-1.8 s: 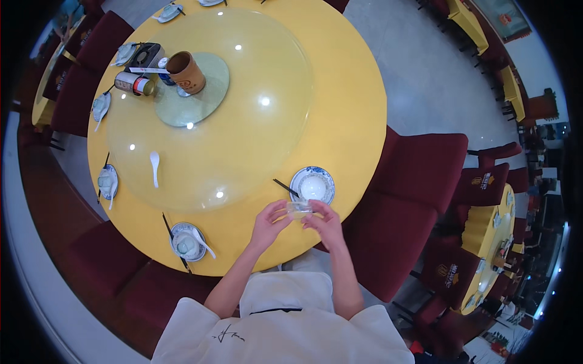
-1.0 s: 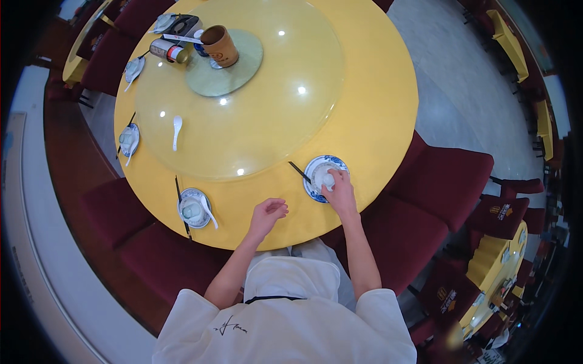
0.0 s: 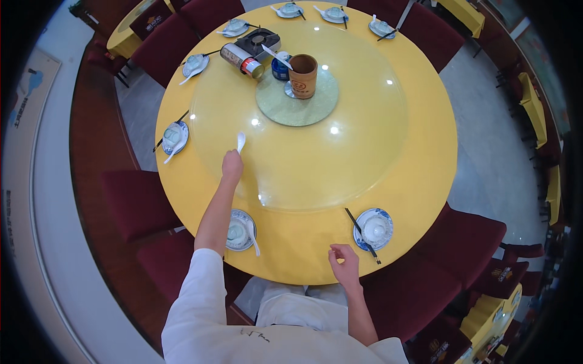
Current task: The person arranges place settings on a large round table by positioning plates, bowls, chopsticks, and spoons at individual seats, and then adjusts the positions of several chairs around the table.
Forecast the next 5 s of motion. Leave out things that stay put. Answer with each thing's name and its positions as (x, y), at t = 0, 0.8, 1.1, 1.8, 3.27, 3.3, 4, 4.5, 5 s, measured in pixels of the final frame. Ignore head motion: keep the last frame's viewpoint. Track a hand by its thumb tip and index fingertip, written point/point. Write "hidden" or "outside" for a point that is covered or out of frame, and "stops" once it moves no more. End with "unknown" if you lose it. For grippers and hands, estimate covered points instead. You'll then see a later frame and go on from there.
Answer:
white ceramic soup spoon: (240, 143) (383, 235) (405, 233) (388, 229) (391, 234) stops
left hand: (240, 158)/(236, 157) (372, 245)/(372, 240) (348, 244)/(347, 241) (339, 261)/(338, 259) (316, 319)/(312, 319) (315, 324)/(312, 325) (454, 248)/(450, 246) (481, 202)/(478, 202) (469, 182)/(468, 182)
right hand: (332, 252)/(333, 247) (382, 250)/(380, 244) (406, 244)/(404, 242) (387, 237)/(385, 235) (403, 333)/(400, 334) (408, 330)/(406, 330) (469, 265)/(468, 263) (494, 206)/(492, 207) (482, 144)/(479, 146)

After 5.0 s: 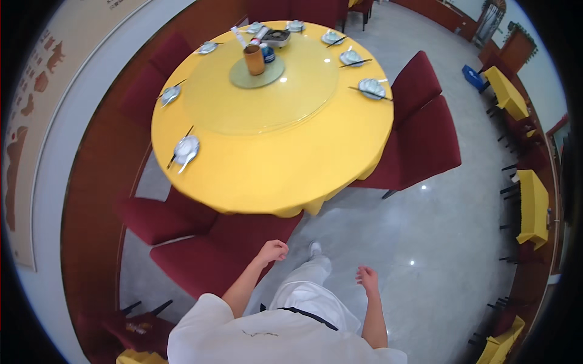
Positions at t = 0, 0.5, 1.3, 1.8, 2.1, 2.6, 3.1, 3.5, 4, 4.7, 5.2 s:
blue-patterned plate with bowl, cup, chopsticks and spoon: (372, 88) (372, 88) (378, 88) (377, 90) (374, 97) (363, 115) (335, 144) (305, 157) (286, 164) (283, 168) (280, 164)
left hand: (288, 251)/(288, 251) (340, 187)/(338, 186) (379, 109)/(370, 111) (378, 110)/(368, 111) (373, 118)/(363, 118) (360, 134)/(349, 133) (331, 164)/(321, 161) (295, 176)/(287, 173) (274, 179)/(268, 179) (270, 185)/(263, 180) (263, 176)/(258, 172)
right hand: (362, 269)/(360, 268) (406, 197)/(402, 197) (377, 81)/(374, 82) (374, 91)/(370, 93) (374, 97)/(370, 98) (367, 116)/(362, 117) (345, 143)/(340, 144) (320, 160)/(315, 158) (305, 169)/(301, 167) (303, 174)/(298, 170) (314, 169)/(310, 166)

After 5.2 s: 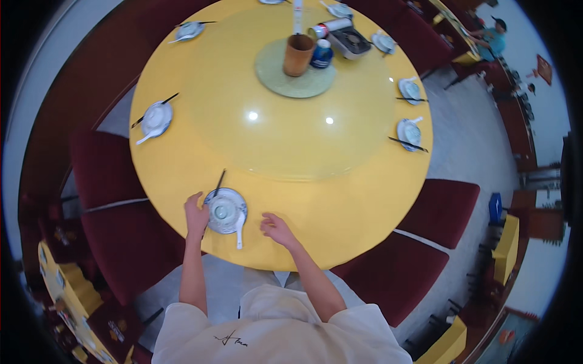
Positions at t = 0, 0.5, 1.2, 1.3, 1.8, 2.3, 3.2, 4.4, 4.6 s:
blue-patterned plate with bowl, cup and chopsticks: (409, 135) (409, 135) (404, 137) (404, 140) (400, 154) (400, 156) (387, 173) (367, 195) (371, 195)
white ceramic soup spoon: (414, 121) (414, 121) (414, 121) (414, 121) (414, 121) (412, 136) (404, 166) (383, 190) (388, 190)
left hand: (205, 205)/(204, 195) (363, 193)/(363, 190) (394, 131)/(392, 127) (393, 133)/(392, 129) (388, 146)/(387, 142) (386, 147)/(385, 143) (372, 161)/(374, 157) (354, 183)/(353, 180) (360, 213)/(355, 212)
right hand: (263, 226)/(264, 216) (414, 172)/(413, 169) (413, 138)/(411, 135) (412, 141)/(410, 137) (410, 156)/(408, 153) (416, 139)/(410, 130) (403, 172)/(402, 167) (384, 198)/(384, 187) (397, 206)/(401, 194)

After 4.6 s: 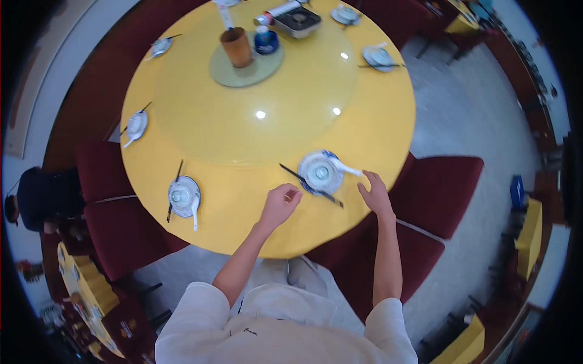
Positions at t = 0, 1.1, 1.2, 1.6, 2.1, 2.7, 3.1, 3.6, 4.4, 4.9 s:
blue-patterned plate with bowl, cup, chopsticks and spoon: (378, 58) (378, 58) (378, 58) (378, 58) (378, 58) (378, 58) (374, 64) (379, 81) (374, 118) (375, 113)
left hand: (300, 195)/(297, 194) (390, 244)/(381, 245) (389, 238)/(382, 239) (436, 172)/(431, 172) (432, 123)/(430, 124) (389, 97)/(381, 100) (376, 85)/(373, 85) (378, 106)/(375, 105) (366, 141)/(361, 141) (326, 174)/(322, 171)
right hand: (359, 187)/(365, 174) (445, 265)/(442, 263) (447, 251)/(443, 250) (469, 203)/(465, 203) (463, 116)/(462, 118) (381, 47)/(377, 48) (363, 57)/(358, 59) (371, 75)/(366, 76) (370, 106)/(364, 107) (374, 93)/(369, 93)

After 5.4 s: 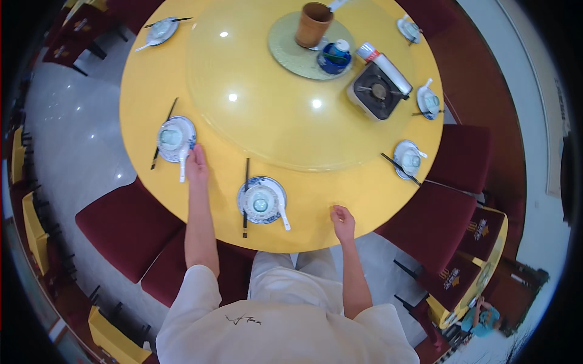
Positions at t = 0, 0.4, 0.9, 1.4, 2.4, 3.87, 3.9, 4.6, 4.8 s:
blue-patterned plate with bowl, cup, chopsticks and spoon: (407, 159) (407, 159) (407, 159) (404, 161) (379, 185) stops
left hand: (188, 151)/(192, 147) (190, 157)/(196, 154) (385, 194)/(381, 186) (386, 176)/(383, 177) (349, 199)/(345, 197) (226, 321)/(228, 319) (225, 320)/(226, 319) (136, 275)/(132, 267) (104, 256)/(90, 243)
right hand: (333, 212)/(334, 207) (363, 207)/(363, 203) (420, 147)/(420, 144) (405, 149)/(402, 144) (383, 171)/(381, 165) (257, 317)/(257, 311) (248, 320)/(249, 312) (143, 288)/(139, 268) (142, 276)/(136, 254)

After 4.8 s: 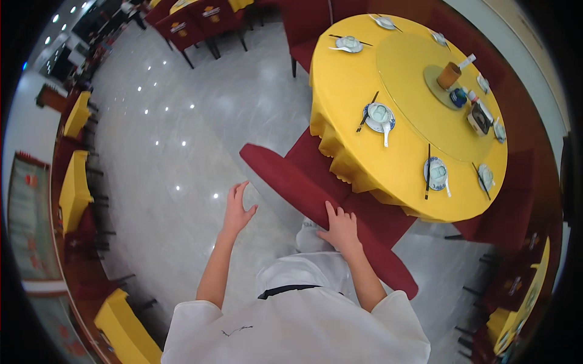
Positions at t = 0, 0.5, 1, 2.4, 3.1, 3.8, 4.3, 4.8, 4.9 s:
dark red covered chair: (296, 180) (302, 184) (307, 187) (281, 193) (278, 188) stops
dark red covered chair: (383, 244) (383, 244) (383, 244) (383, 244) (383, 244) (377, 247) (367, 263) stops
left hand: (256, 208)/(249, 184) (267, 188)/(288, 171) (273, 187)/(289, 180) (238, 194)/(258, 187) (316, 240)/(334, 223) (353, 256)/(371, 250) (337, 279)/(356, 271) (341, 279)/(360, 274) (343, 277)/(362, 272)
right hand: (322, 232)/(330, 202) (294, 211)/(306, 184) (296, 209)/(302, 189) (257, 215)/(268, 195) (355, 269)/(374, 257) (380, 280)/(383, 263) (366, 300)/(370, 284) stops

